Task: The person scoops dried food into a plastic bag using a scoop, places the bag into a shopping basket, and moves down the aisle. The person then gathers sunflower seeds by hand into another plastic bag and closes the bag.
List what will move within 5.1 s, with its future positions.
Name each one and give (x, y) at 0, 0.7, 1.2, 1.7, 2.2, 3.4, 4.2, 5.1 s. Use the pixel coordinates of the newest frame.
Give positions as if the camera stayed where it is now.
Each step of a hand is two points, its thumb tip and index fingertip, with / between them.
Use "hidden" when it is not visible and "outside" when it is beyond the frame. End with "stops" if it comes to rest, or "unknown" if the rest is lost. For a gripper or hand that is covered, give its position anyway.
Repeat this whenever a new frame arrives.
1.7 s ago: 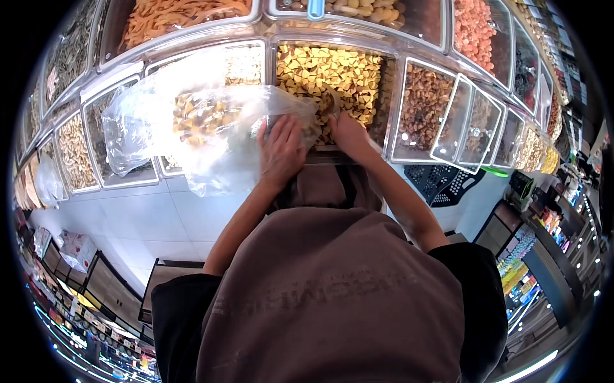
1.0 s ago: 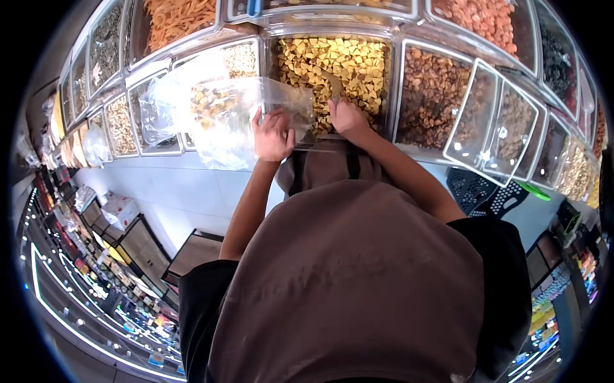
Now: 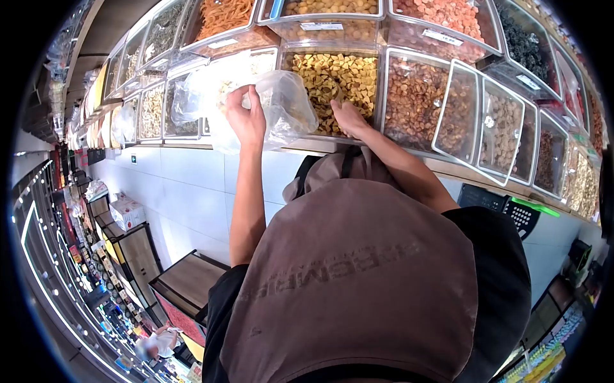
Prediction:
clear plastic bag of yellow dried food: (271, 110) (262, 117) (241, 115) (233, 112) (217, 117) (230, 114) (226, 107) (234, 108)
translucent plastic scoop: (333, 90) (344, 89) (342, 91) (318, 103) hidden (303, 123) (295, 105) (300, 112)
left hand: (254, 89)/(252, 89) (315, 142)/(304, 144) (284, 93)/(263, 77) (273, 81)/(270, 86) (253, 87)/(250, 89) (267, 99)/(268, 98) (255, 100)/(258, 100) (264, 110)/(266, 111)
right hand: (334, 101)/(343, 123) (344, 97)/(349, 118) (348, 102)/(354, 120) (347, 115)/(362, 135) (258, 111)/(264, 110) (321, 136)/(332, 138) (323, 117)/(322, 132) (324, 129)/(333, 135)

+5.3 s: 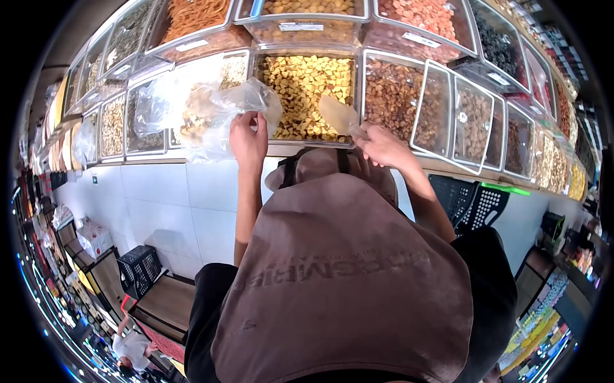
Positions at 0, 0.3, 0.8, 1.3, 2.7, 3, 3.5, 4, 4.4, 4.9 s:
clear plastic bag of yellow dried food: (219, 115) (216, 117) (218, 111) (218, 115) (208, 104) (163, 97) (206, 104) (212, 99) (210, 105) (194, 109)
translucent plastic scoop: (340, 115) (325, 114) (307, 103) (301, 102) (273, 96) (292, 99) (317, 104) (297, 95) (297, 93) (302, 91)
left hand: (259, 114)/(256, 115) (270, 118)/(266, 118) (276, 121)/(273, 120) (271, 116)/(269, 118) (200, 87)/(197, 102) (191, 89)/(190, 105) (254, 105)/(247, 109) (264, 108)/(259, 108) (266, 112)/(263, 111) (231, 111)/(225, 118)
right hand: (352, 134)/(360, 141) (336, 131)/(342, 133) (313, 110)/(313, 121) (304, 111)/(308, 119) (290, 100)/(304, 117) (216, 113)/(227, 111) (325, 109)/(344, 114) (301, 102)/(309, 111) (295, 99)/(302, 109) (311, 104)/(323, 113)

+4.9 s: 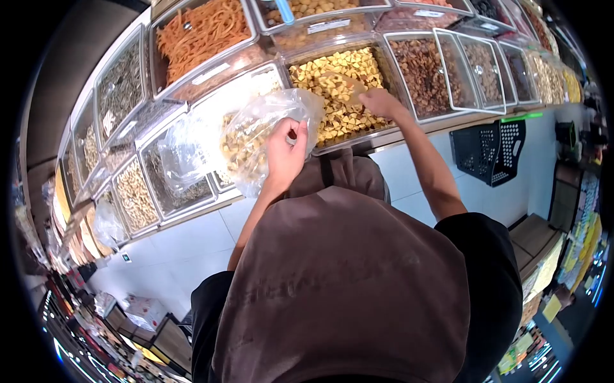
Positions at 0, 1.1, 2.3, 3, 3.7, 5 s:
clear plastic bag of yellow dried food: (257, 134) (226, 151) (221, 156) (258, 125) (262, 115) (319, 101)
translucent plastic scoop: (343, 89) (321, 111) hidden (343, 98) (341, 95) (358, 83)
left hand: (304, 124)/(299, 134) (267, 133)/(266, 149) (284, 130)/(277, 145) (313, 109)/(309, 109) (312, 103)/(306, 107) (288, 76)/(298, 86)
right hand: (360, 98)/(369, 103) (351, 113)/(362, 122) (290, 139)/(303, 133) (347, 104)/(357, 114) (342, 100)/(350, 112) (369, 95)/(375, 108)

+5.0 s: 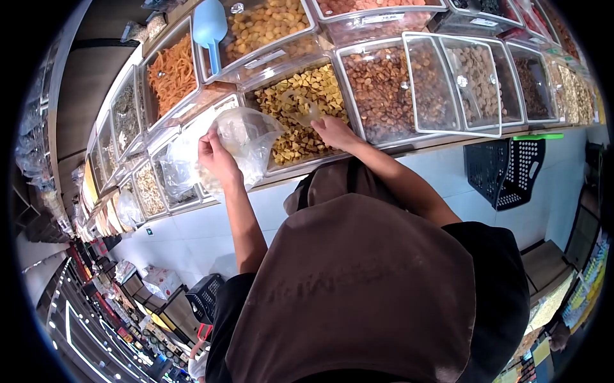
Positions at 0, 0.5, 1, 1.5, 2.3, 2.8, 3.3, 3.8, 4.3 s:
clear plastic bag of yellow dried food: (240, 146) (237, 156) (229, 165) (176, 198) (219, 167) (218, 162) (218, 158) (218, 165) (204, 179)
translucent plastic scoop: (303, 110) (304, 105) (294, 108) (309, 110) (331, 115) (319, 119) (306, 118) (306, 112) (320, 112)
left hand: (211, 130)/(220, 137) (214, 134)/(217, 140) (216, 126)/(220, 135) (188, 173)/(192, 174) (259, 159)/(258, 154) (259, 145)/(259, 142) (260, 143)/(258, 139) (258, 145)/(257, 144) (223, 149)/(230, 152)
right hand: (312, 122)/(324, 132) (313, 123)/(321, 126) (294, 127)/(312, 141) (205, 183)/(207, 175) (310, 135)/(328, 135) (304, 121)/(316, 131) (291, 124)/(301, 127) (290, 124)/(303, 132) (301, 142)/(315, 151)

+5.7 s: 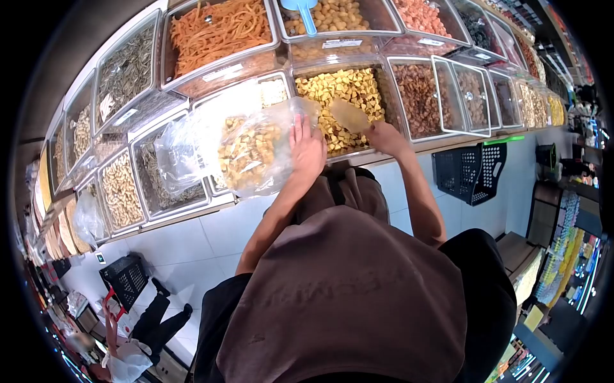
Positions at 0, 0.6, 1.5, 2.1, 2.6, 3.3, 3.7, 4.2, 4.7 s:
clear plastic bag of yellow dried food: (257, 146) (275, 137) (422, 202) (469, 236) (491, 217) (506, 198) (475, 169) (463, 168) (476, 170)
translucent plastic scoop: (350, 116) (326, 98) (345, 115) stops
left hand: (323, 142)/(317, 130) (257, 138)/(254, 131) (482, 289)/(488, 289) (481, 253)/(496, 231) (499, 215)/(498, 209) (511, 193)/(509, 193) (471, 173)/(469, 170) (464, 174)/(461, 174) (519, 145)/(521, 146)
right hand: (364, 134)/(373, 138) (321, 137)/(330, 117) (421, 195)/(421, 171) (477, 238)/(467, 234) (502, 222)/(496, 219) (511, 205)/(509, 205) (484, 179)/(482, 179) (460, 180)/(459, 179) (479, 182)/(477, 185)

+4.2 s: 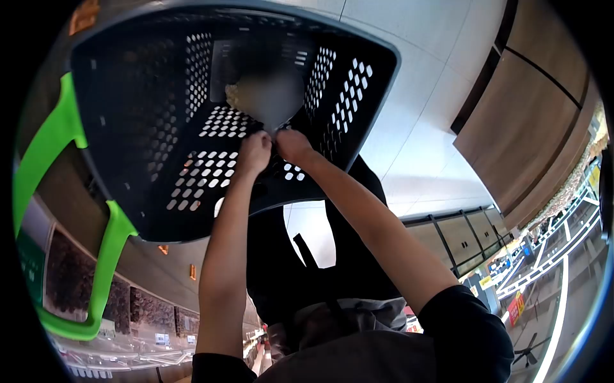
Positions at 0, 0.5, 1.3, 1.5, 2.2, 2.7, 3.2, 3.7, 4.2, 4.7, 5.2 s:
black shopping basket with green handle: (230, 120) (230, 120) (179, 147) (187, 165) (260, 192) (262, 217) (288, 265) (313, 283) (305, 296) (270, 297) (262, 301)
right hand: (280, 148)/(280, 144) (313, 123)/(320, 122) (115, 326)/(99, 311) (136, 323)/(119, 310) (293, 340)/(292, 335) (346, 323)/(338, 314) (376, 327)/(368, 318) (392, 321)/(389, 318) (367, 338)/(364, 335) (292, 338)/(290, 337) (257, 335)/(258, 335)

